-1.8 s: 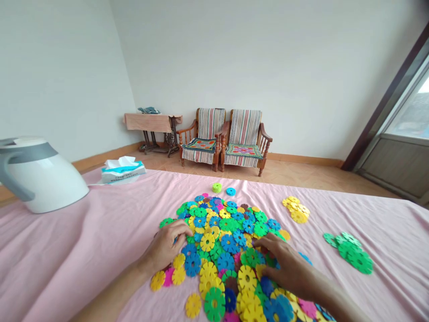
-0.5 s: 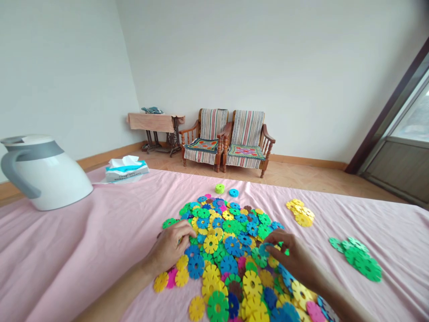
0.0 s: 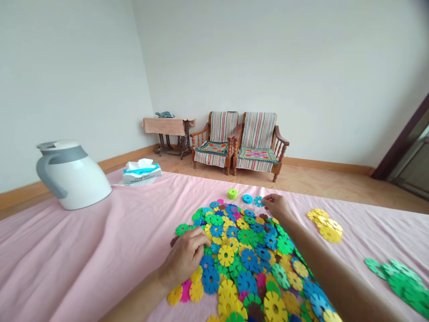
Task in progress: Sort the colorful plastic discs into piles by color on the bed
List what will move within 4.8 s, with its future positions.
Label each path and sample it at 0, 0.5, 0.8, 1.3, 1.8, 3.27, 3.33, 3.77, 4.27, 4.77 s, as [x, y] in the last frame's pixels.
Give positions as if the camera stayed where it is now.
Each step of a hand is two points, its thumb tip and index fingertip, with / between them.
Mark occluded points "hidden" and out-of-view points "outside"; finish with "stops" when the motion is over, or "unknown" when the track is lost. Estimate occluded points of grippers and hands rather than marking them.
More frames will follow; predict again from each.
light blue plastic disc: [259, 201] [247, 197] stops
left hand: [200, 244]/[211, 250] [200, 245]/[211, 251] [200, 245]/[211, 251] [201, 244]/[211, 251] [202, 243]/[212, 250] [202, 243]/[211, 250] [202, 243]/[211, 250] [209, 247]/[219, 252] outside [247, 272]/[252, 250]
right hand: [261, 198]/[261, 200] [250, 193]/[251, 193] [251, 194]/[252, 194] [282, 222]/[281, 226] [309, 271]/[302, 250] unknown

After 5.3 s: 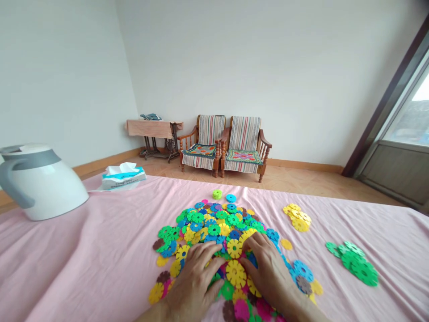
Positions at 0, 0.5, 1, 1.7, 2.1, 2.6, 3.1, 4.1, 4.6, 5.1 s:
yellow plastic disc: hidden hidden hidden [259, 253] [300, 222] hidden hidden hidden hidden hidden
green plastic disc: hidden hidden hidden hidden hidden hidden hidden [260, 230] [301, 231] hidden
left hand: [219, 279]/[229, 264] [219, 278]/[229, 263] [218, 273]/[227, 261] [218, 271]/[226, 258] stops
right hand: [247, 258]/[243, 256] [240, 278]/[232, 256] [239, 266]/[236, 273] [252, 244]/[249, 250] [305, 218]/[303, 218] [257, 243]/[255, 236] [261, 237]/[262, 243] [262, 233]/[258, 227] [307, 232]/[305, 231] [386, 255]/[381, 249]

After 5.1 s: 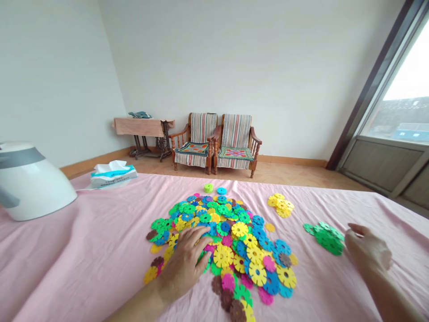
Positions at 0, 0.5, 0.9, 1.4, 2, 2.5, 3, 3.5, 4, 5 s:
green plastic disc: hidden hidden [245, 216] [262, 217] [330, 232] hidden hidden hidden hidden hidden
left hand: [206, 251]/[215, 244] [207, 252]/[214, 244] [207, 251]/[215, 246] [207, 250]/[215, 245] [206, 250]/[214, 245] [206, 251]/[214, 245] [213, 264]/[215, 241] [212, 263]/[214, 230] [214, 266]/[215, 233] [213, 263]/[215, 236]
right hand: [349, 230]/[347, 226] [260, 221]/[256, 219] [247, 220]/[244, 214] [268, 218]/[267, 219] [327, 224]/[328, 222] [259, 218]/[256, 214] [224, 206]/[230, 203] [211, 227]/[211, 220] [258, 214]/[254, 212] [257, 214]/[252, 213]

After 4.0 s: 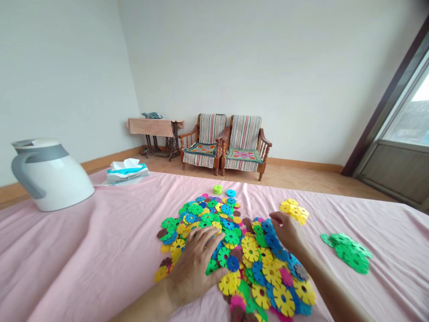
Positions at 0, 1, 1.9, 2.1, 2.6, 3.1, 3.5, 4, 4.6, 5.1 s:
blue plastic disc: hidden hidden [269, 244] [269, 244] [269, 251] [265, 207] [258, 203] stops
blue plastic disc: hidden hidden hidden hidden hidden hidden hidden [265, 246] [264, 216] [260, 208]
left hand: [225, 271]/[227, 236] [224, 267]/[226, 239] [221, 260]/[227, 242] [221, 260]/[227, 242] [221, 259]/[227, 242] [220, 262]/[227, 242] [220, 262]/[226, 242] [220, 260]/[226, 242] [220, 260]/[227, 241] [231, 269]/[233, 246]
right hand: [271, 219]/[266, 217] [270, 219]/[264, 218] [268, 258]/[262, 245] [267, 257]/[264, 245] [271, 257]/[270, 249] [266, 203]/[267, 207] [262, 201]/[263, 199] [269, 252]/[261, 241] [266, 215]/[269, 217] [284, 212]/[283, 215]

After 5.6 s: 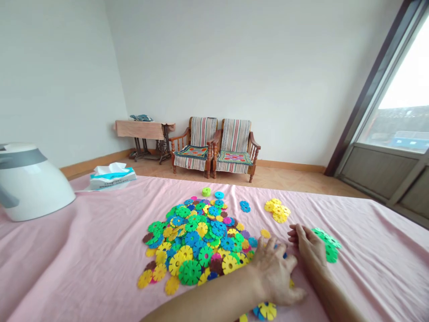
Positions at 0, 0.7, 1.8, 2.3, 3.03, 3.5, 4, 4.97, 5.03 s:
light blue plastic disc: hidden [233, 261] [233, 261] [233, 261] [233, 261] [233, 261] [233, 261] [234, 262] [233, 245]
heap of multicolored plastic discs: [211, 250] [196, 255] [179, 252] [178, 250] [175, 251] [174, 248] [175, 252] stops
left hand: [313, 302]/[294, 269] [231, 261]/[232, 259] [220, 285]/[222, 281] [226, 252]/[226, 246] [212, 236]/[213, 236] [231, 213]/[227, 210] [201, 225]/[207, 224] [191, 254]/[201, 245] [191, 255]/[202, 245]
right hand: [296, 223]/[291, 227] [288, 226]/[286, 229] [285, 228]/[283, 230] [283, 229]/[282, 231] [281, 228]/[280, 232] [282, 229]/[280, 232] [262, 239]/[255, 232] [239, 258]/[240, 255] [238, 244]/[240, 243]

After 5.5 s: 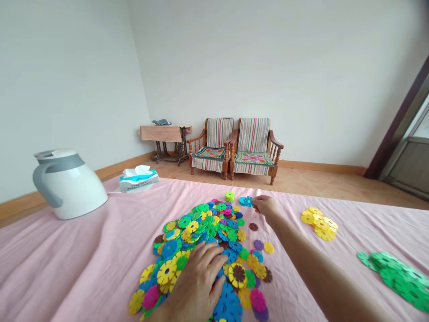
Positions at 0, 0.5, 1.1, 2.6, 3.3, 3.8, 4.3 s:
small green plastic disc: hidden hidden hidden [281, 258] [282, 271] stops
blue plastic disc: hidden hidden hidden hidden hidden [233, 251] [278, 219]
left hand: [222, 277]/[233, 261] [222, 278]/[233, 262] [221, 279]/[232, 261] [208, 253]/[214, 253] [211, 258]/[219, 257] [215, 264]/[228, 260] [214, 263]/[227, 261]

